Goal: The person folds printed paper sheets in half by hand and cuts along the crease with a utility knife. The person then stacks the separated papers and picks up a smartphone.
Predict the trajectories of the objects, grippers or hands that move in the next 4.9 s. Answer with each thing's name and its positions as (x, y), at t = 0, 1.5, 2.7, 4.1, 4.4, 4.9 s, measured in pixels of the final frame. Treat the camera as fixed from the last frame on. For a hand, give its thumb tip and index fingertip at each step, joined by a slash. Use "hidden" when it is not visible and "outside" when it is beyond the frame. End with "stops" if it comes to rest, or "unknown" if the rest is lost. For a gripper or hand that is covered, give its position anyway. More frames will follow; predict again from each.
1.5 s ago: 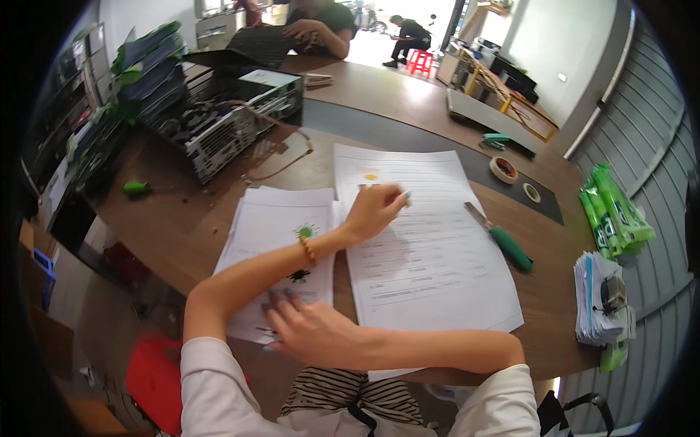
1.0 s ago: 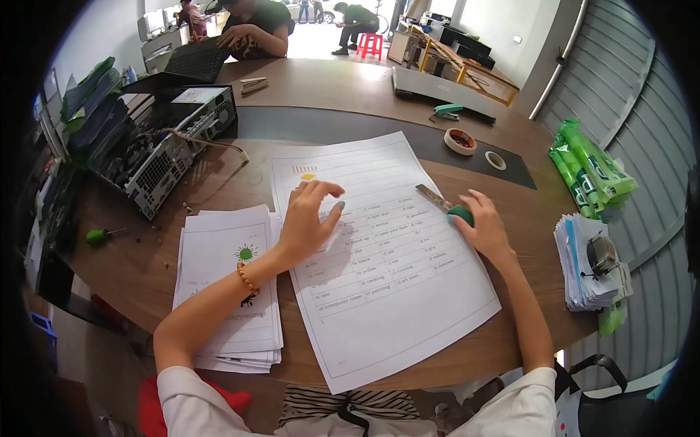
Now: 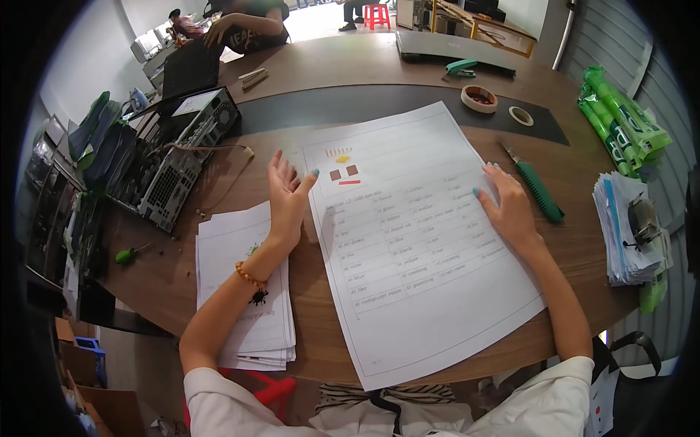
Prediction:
large printed worksheet: (416, 235) (422, 222) (423, 160) (447, 209) stops
left hand: (313, 175)/(280, 152) (413, 347)/(428, 289) (384, 250)/(398, 211) (405, 320)/(432, 295) (386, 254)/(405, 232) (386, 256)/(391, 245)
right hand: (480, 192)/(487, 169) (498, 242)/(472, 224) (476, 208)/(477, 197) (462, 278)/(454, 258) (463, 280)/(455, 263) (460, 291)/(447, 268)

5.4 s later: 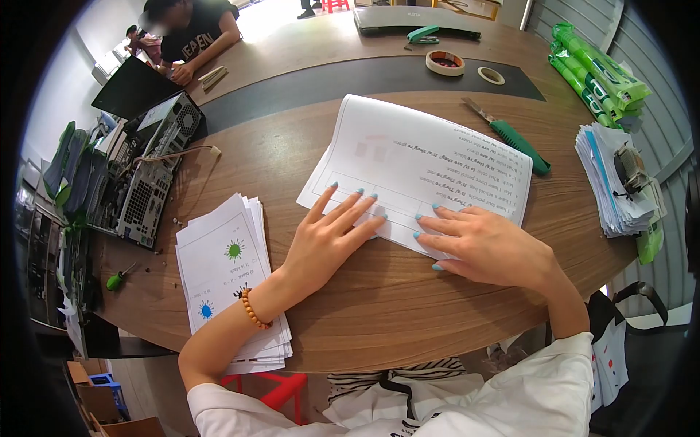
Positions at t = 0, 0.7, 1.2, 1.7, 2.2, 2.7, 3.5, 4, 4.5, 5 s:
left hand: (365, 234)/(377, 219) (363, 236)/(376, 225) (363, 234)/(373, 227) (363, 232)/(366, 228) (363, 230)/(365, 226) (364, 238)/(392, 229) (283, 165)/(282, 150) (290, 168)/(285, 148) (290, 174)/(287, 148) (285, 171)/(283, 151)
right hand: (445, 266)/(425, 241) (431, 258)/(418, 229) (442, 252)/(424, 236) (443, 251)/(428, 239) (433, 246)/(419, 233) (433, 246)/(412, 228) (430, 243)/(412, 228) stops

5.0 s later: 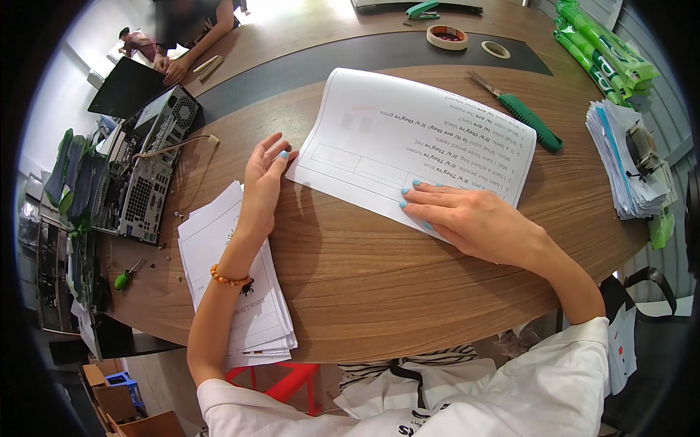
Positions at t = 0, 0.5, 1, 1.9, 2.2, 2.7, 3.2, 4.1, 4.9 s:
left hand: (283, 154)/(281, 133) (277, 154)/(272, 129) (278, 155)/(274, 129) (291, 158)/(281, 134) (314, 170)/(294, 139) (331, 171)/(326, 127) (366, 200)/(387, 191) stops

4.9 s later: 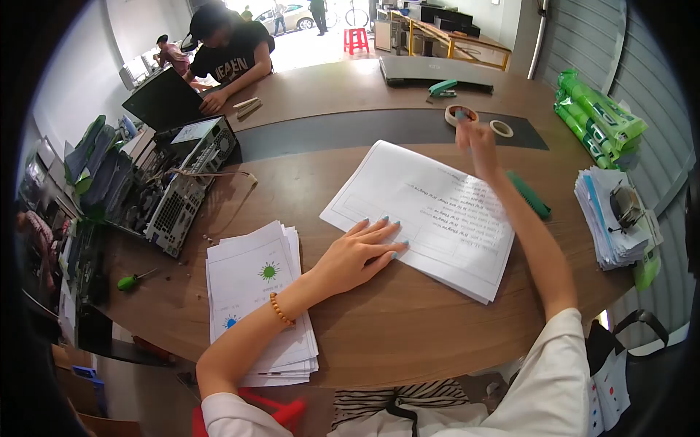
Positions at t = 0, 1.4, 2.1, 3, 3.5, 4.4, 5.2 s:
large printed worksheet: (424, 213) (434, 224) (415, 225) (413, 240) (423, 256) (419, 257) (409, 248)
left hand: (388, 254)/(406, 245) (381, 246)/(394, 216) (344, 209)/(349, 209) (334, 203)/(344, 200) (348, 212)/(358, 212) (344, 208)/(354, 209) (332, 199)/(342, 197)
right hand: (458, 115)/(467, 145) (458, 187)/(458, 185) (453, 178)/(445, 187) (456, 192)/(446, 191) (457, 159)/(447, 163) (462, 158)/(456, 169) (454, 181)/(454, 185)

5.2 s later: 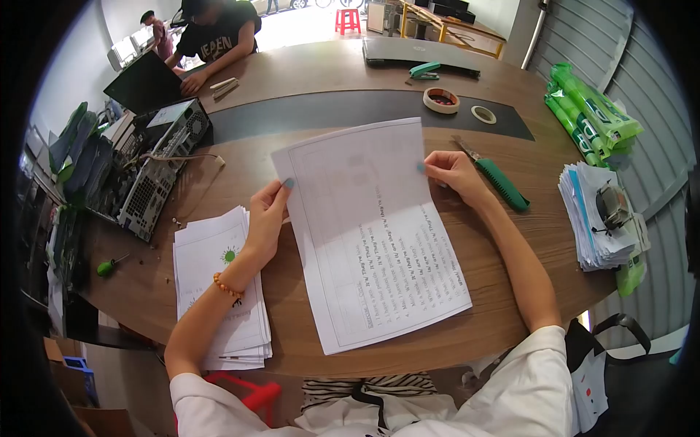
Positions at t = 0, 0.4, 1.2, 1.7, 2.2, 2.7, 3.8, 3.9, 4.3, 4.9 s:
large printed worksheet: (370, 235) (363, 219) (364, 193) (364, 209) (354, 238) (364, 237) (378, 239) (373, 237) (363, 242) (359, 226)
left hand: (290, 183)/(302, 181) (279, 176)/(291, 176) (290, 177)/(294, 168) (297, 194)/(304, 184) (311, 207)/(295, 161) (376, 289)/(383, 247) (366, 289)/(378, 270) (373, 290)/(382, 261) (369, 280)/(375, 261) (338, 242)/(355, 234)
right hand: (422, 167)/(423, 170) (419, 177)/(420, 178) (423, 169)/(413, 163) (432, 160)/(421, 139) (428, 253)/(413, 250) (438, 252)/(419, 250) (447, 273)/(432, 262) (439, 270)/(428, 258) (422, 288)/(415, 275) (423, 280)/(413, 240)

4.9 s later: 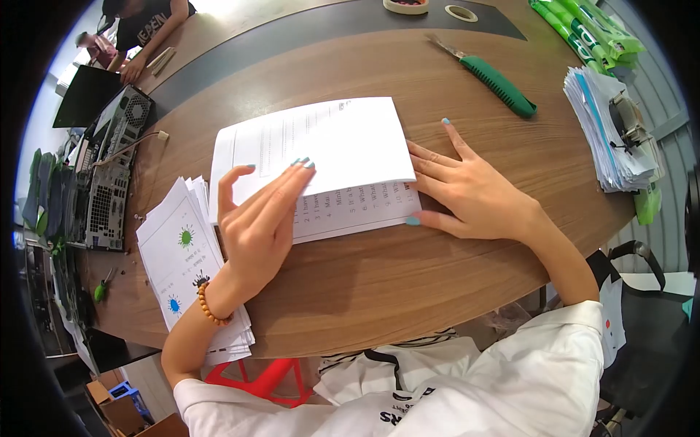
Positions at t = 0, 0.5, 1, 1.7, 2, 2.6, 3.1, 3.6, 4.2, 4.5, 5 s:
large printed worksheet: (315, 162) (317, 161) (317, 170) (344, 196) (347, 196) (344, 195) (345, 202) (338, 289) (354, 277) (356, 268) (331, 217)
left hand: (291, 189)/(309, 175) (305, 196)/(322, 182) (326, 222)/(333, 216) (331, 269)/(337, 265) (342, 277)/(350, 269) (343, 269)/(355, 256) (351, 279)/(362, 258) (338, 248)/(341, 246) (336, 237)/(334, 232) (330, 233)/(332, 227) (289, 184)/(296, 183)
right hand: (417, 215)/(394, 165) (430, 258)/(404, 191) (438, 230)/(415, 203) (431, 140)/(417, 114) (441, 128)/(426, 123) (437, 131)/(421, 127) (432, 143)/(416, 126) (408, 214)/(383, 184) (403, 200)/(382, 173) (401, 186)/(387, 170) (406, 176)/(399, 172)

